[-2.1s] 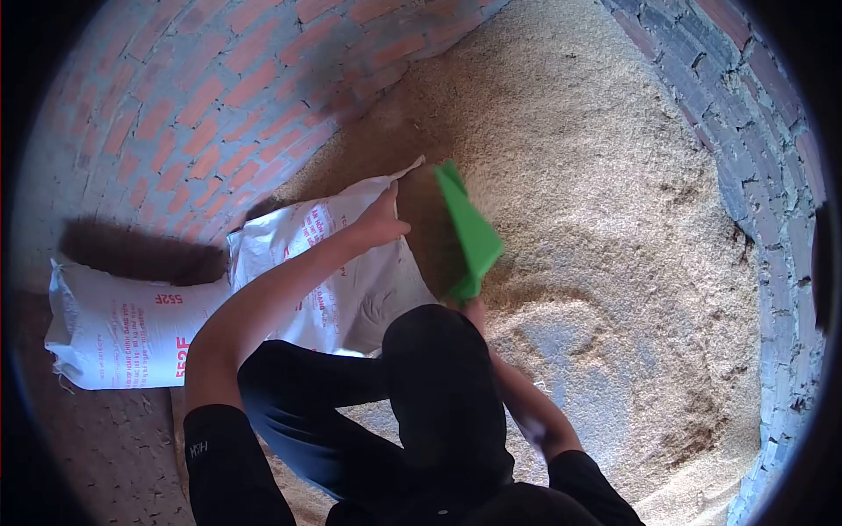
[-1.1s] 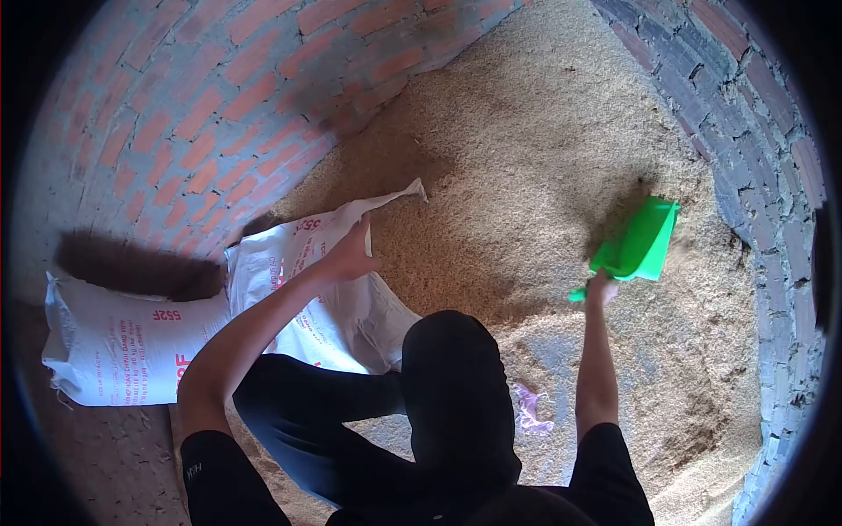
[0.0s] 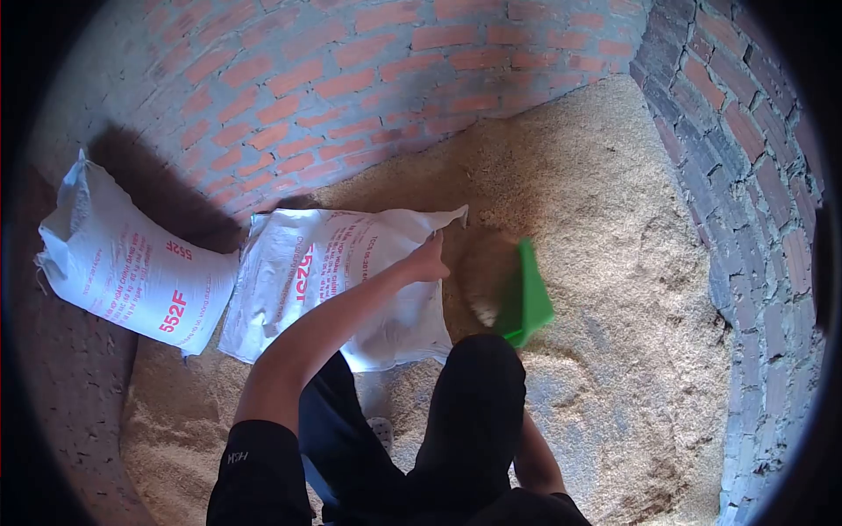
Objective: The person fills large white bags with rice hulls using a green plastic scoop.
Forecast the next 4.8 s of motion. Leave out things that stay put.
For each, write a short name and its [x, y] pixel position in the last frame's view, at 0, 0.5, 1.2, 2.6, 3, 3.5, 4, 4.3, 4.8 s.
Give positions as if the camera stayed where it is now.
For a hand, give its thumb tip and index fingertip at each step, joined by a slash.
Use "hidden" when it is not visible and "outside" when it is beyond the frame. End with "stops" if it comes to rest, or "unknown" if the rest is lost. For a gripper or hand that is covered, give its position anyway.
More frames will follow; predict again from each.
green plastic scoop: [526, 296] [494, 269] [614, 179] [558, 249] [638, 277] [545, 290] [460, 294] [445, 263] [559, 261]
open white bag printed 552SF: [342, 283] [318, 284] [327, 285] [336, 273] [347, 269] [343, 272] [317, 273] [296, 278] [325, 294]
left hand: [444, 271]/[434, 227] [427, 261]/[417, 220] [447, 256]/[446, 254] [444, 263]/[451, 253] [451, 266]/[453, 256] [444, 261]/[449, 248] [430, 242]/[430, 238] [395, 231]/[394, 228] [402, 251]/[404, 251]
right hand: [519, 370]/[525, 370] [487, 328]/[497, 324] [639, 241]/[642, 183] [573, 300]/[577, 256] [612, 302]/[614, 310] [512, 322]/[515, 329] [426, 328]/[430, 334] [432, 311]/[442, 305] [542, 307]/[547, 308]

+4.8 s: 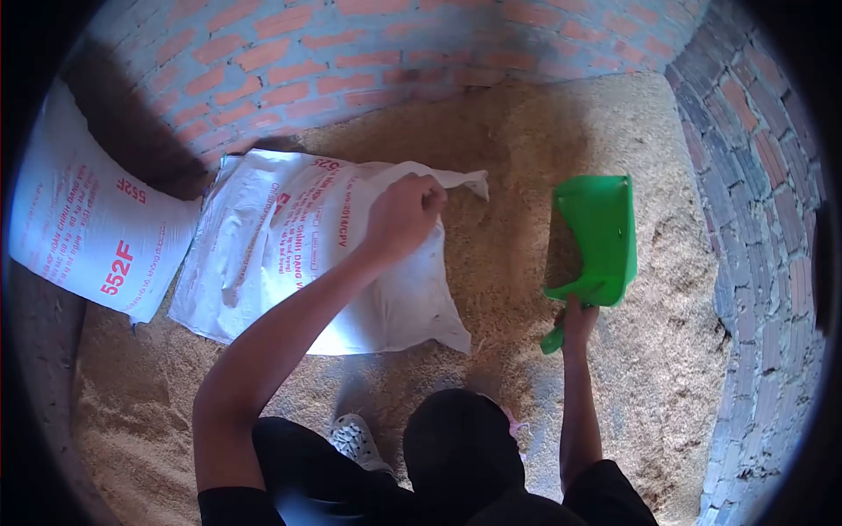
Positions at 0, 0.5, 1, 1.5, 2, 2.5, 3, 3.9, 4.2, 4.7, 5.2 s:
green plastic scoop: [596, 243] [617, 305] [600, 182] [489, 108] [508, 130] [509, 141] [527, 167] [648, 308] [591, 319] [493, 250] [584, 325]
open white bag printed 552SF: [316, 250] [349, 264] [319, 258] [313, 249] [315, 250] [306, 254] [307, 257] [343, 261] [345, 255] [322, 255] [348, 273]
left hand: [436, 199]/[436, 200] [441, 197]/[443, 195] [440, 196]/[441, 197] [434, 197]/[434, 197] [435, 197]/[436, 198] [430, 199]/[432, 200] [427, 198]/[427, 200] [453, 208]/[443, 205] [455, 218]/[448, 192] [457, 213]/[455, 196] [449, 213]/[448, 207]
right hand: [573, 292]/[576, 294] [588, 347]/[593, 347] [620, 239]/[632, 197] [527, 117]/[494, 93] [541, 140]/[513, 117] [540, 153]/[512, 130] [557, 182]/[530, 156] [621, 332]/[627, 337] [547, 352]/[546, 358] [449, 316]/[458, 309] [542, 374]/[551, 370]

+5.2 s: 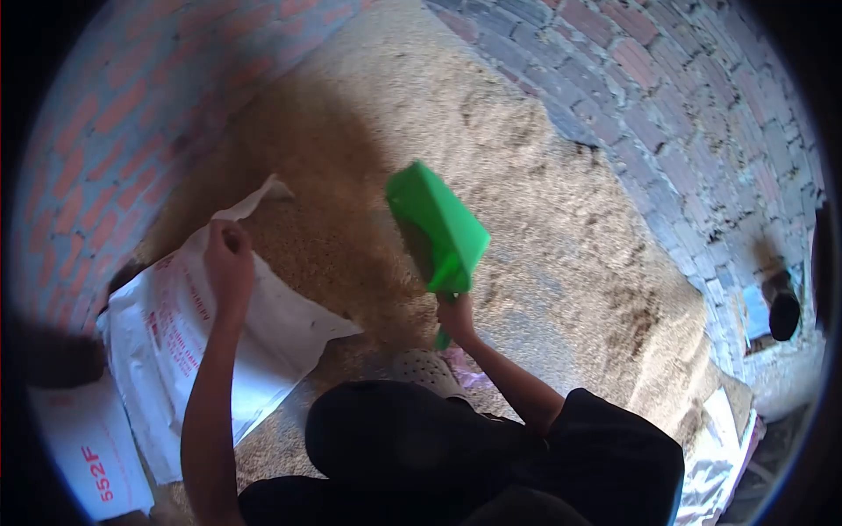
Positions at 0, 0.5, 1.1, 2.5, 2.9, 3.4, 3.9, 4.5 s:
green plastic scoop: [441, 231] [629, 291] [625, 279] [620, 225] [614, 223] [633, 230] [641, 189] [628, 205]
open white bag printed 552SF: [204, 335] [222, 329] [225, 318] [262, 300] [255, 304] [253, 300] [250, 300] [249, 307]
left hand: [240, 233]/[237, 229] [258, 223]/[252, 222] [261, 218]/[254, 215] [268, 214]/[269, 211] [265, 220]/[265, 214] [259, 224]/[261, 214] [256, 226]/[260, 214] [253, 225]/[255, 210]
right hand: [437, 297]/[444, 288] [604, 307]/[612, 311] [601, 283]/[603, 285] [593, 247]/[590, 255] [590, 247]/[597, 252] [607, 261]/[618, 263] [625, 229]/[635, 225] [613, 244]/[630, 240]

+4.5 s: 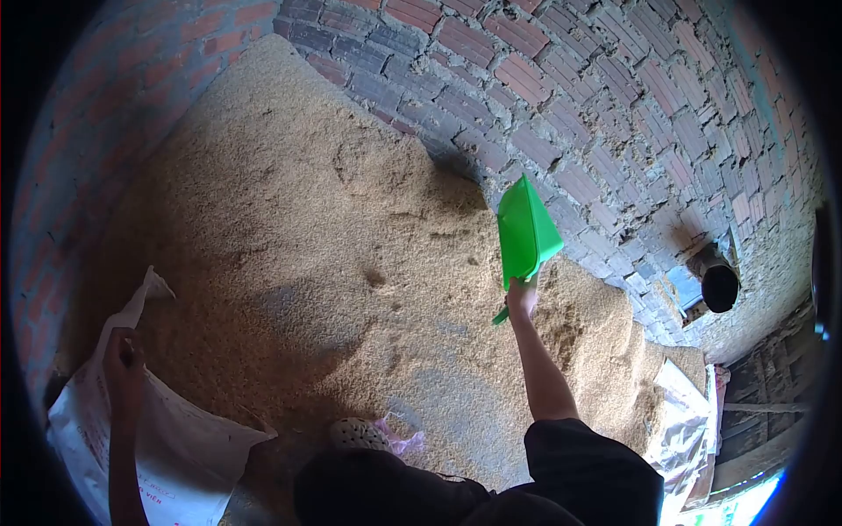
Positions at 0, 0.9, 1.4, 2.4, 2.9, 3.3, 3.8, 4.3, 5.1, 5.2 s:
green plastic scoop: [526, 233] [451, 244] [526, 236] [464, 210] [440, 167] [438, 148] [439, 165] [447, 160] [560, 298] [563, 325]
right hand: [516, 278]/[533, 268] [450, 288]/[456, 284] [500, 266]/[526, 270] [467, 253]/[486, 232] [458, 217]/[472, 179] [461, 195]/[474, 160] [457, 208]/[463, 173] [467, 206]/[483, 175] [539, 309]/[549, 314] [543, 325]/[546, 331]

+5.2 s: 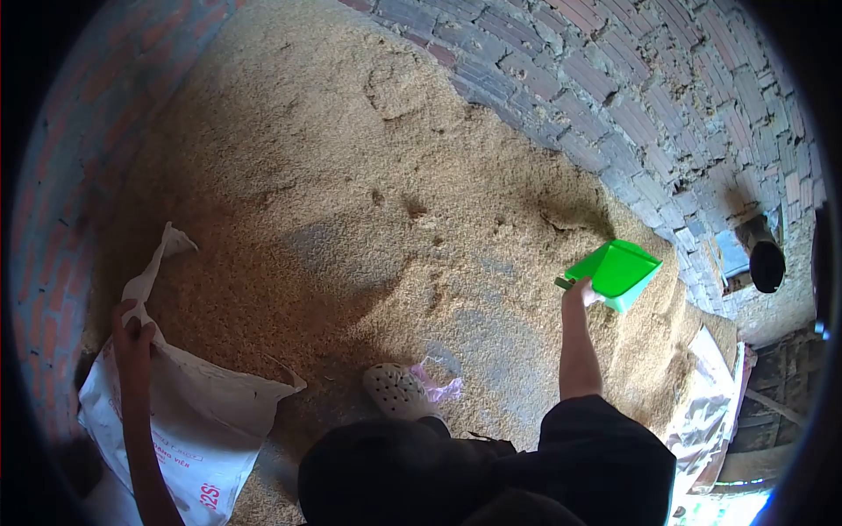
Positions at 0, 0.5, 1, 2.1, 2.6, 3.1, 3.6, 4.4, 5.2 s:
green plastic scoop: [613, 274] [545, 229] [619, 286] [418, 196] [635, 273] [526, 226] [614, 248] [592, 229] [574, 248]
open white bag printed 552SF: [182, 416] [188, 419] [195, 411] [194, 410] [195, 399] [193, 402] [195, 398] [201, 403] [183, 412]
left hand: [147, 328]/[134, 303] [148, 323]/[136, 296] [149, 321]/[139, 293] [143, 322]/[132, 291] [145, 321]/[136, 289] [137, 328]/[124, 291] [138, 328]/[123, 287] [143, 327]/[129, 291] [299, 261]/[303, 251]
right hand: [592, 271]/[595, 278] [524, 263]/[529, 264] [596, 302]/[607, 308] [424, 258]/[453, 225] [612, 284]/[626, 300] [513, 273]/[540, 261] [590, 258]/[594, 265] [563, 243]/[571, 247] [545, 276]/[556, 276]

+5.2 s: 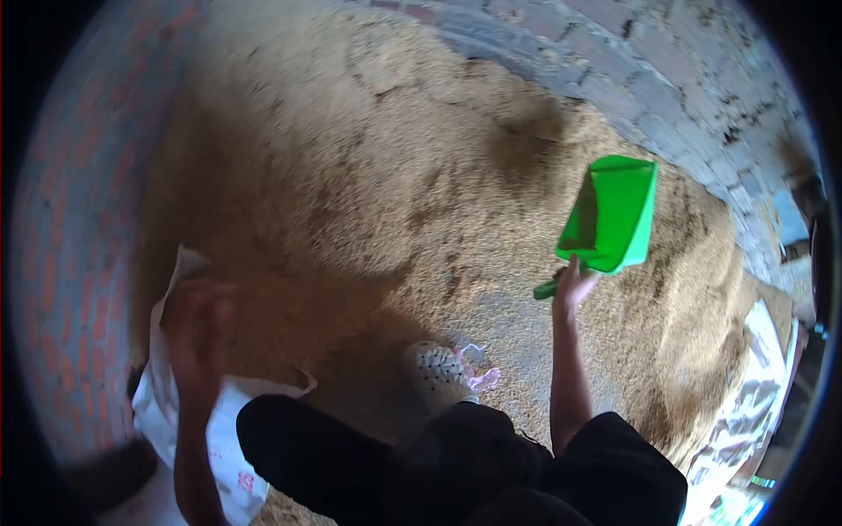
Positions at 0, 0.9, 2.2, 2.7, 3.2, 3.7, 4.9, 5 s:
green plastic scoop: [609, 217] [651, 209] [351, 258] [326, 258] [315, 271] [297, 274] [219, 324] [213, 340]
open white bag printed 552SF: [210, 427] [210, 427] [201, 421] [193, 419] [191, 423] [196, 424] [191, 432] [186, 436]
left hand: [223, 309]/[229, 296] [333, 518]/[342, 507] [162, 307]/[158, 306] [140, 323]/[139, 324] [150, 324]/[151, 328] [166, 334]/[161, 328] [158, 346]/[149, 344] [155, 354]/[145, 351]
right hand: [575, 253]/[589, 252] [617, 222]/[625, 233] [362, 328]/[371, 322] [345, 331]/[354, 324] [331, 341]/[339, 336] [317, 345]/[322, 339] [262, 393]/[259, 347] [257, 408]/[251, 365]

